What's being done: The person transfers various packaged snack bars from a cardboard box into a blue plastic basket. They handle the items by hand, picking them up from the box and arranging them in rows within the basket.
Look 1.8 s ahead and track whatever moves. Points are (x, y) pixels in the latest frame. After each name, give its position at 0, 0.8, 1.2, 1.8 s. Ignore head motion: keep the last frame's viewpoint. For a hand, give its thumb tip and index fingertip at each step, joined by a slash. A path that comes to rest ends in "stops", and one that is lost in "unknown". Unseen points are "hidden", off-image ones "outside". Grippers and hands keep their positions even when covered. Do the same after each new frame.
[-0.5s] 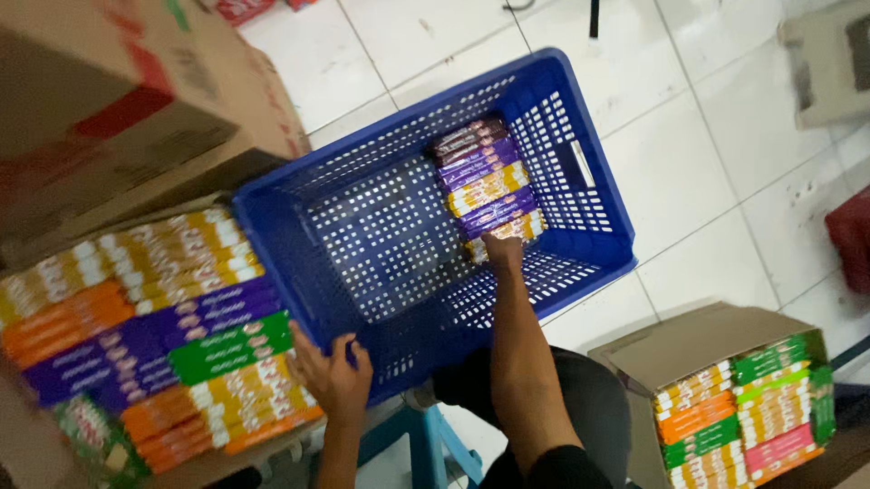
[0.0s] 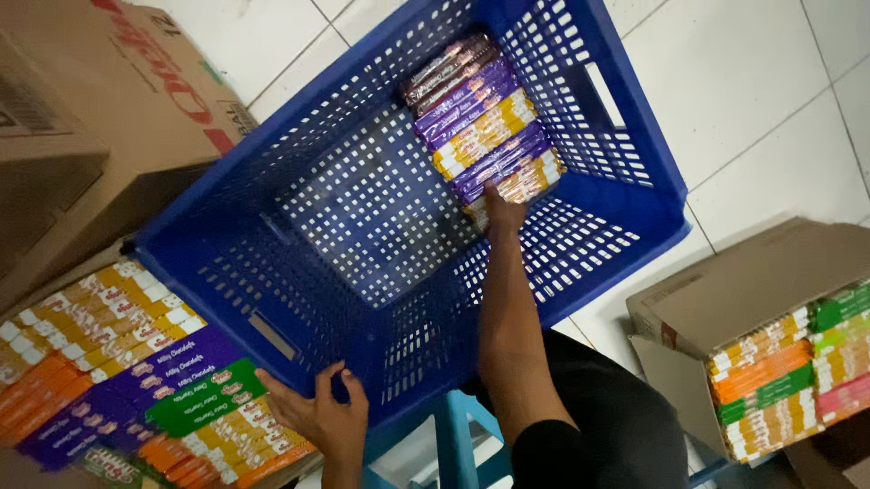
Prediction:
yellow and white wafer packs: (518, 187) (258, 385) outside (156, 412)
left hand: (341, 370)/(337, 362) outside/(186, 458) outside (136, 438)/(173, 403)
right hand: (489, 180)/(505, 182) (266, 442)/(286, 395) (233, 451)/(250, 408) (246, 435)/(281, 393)

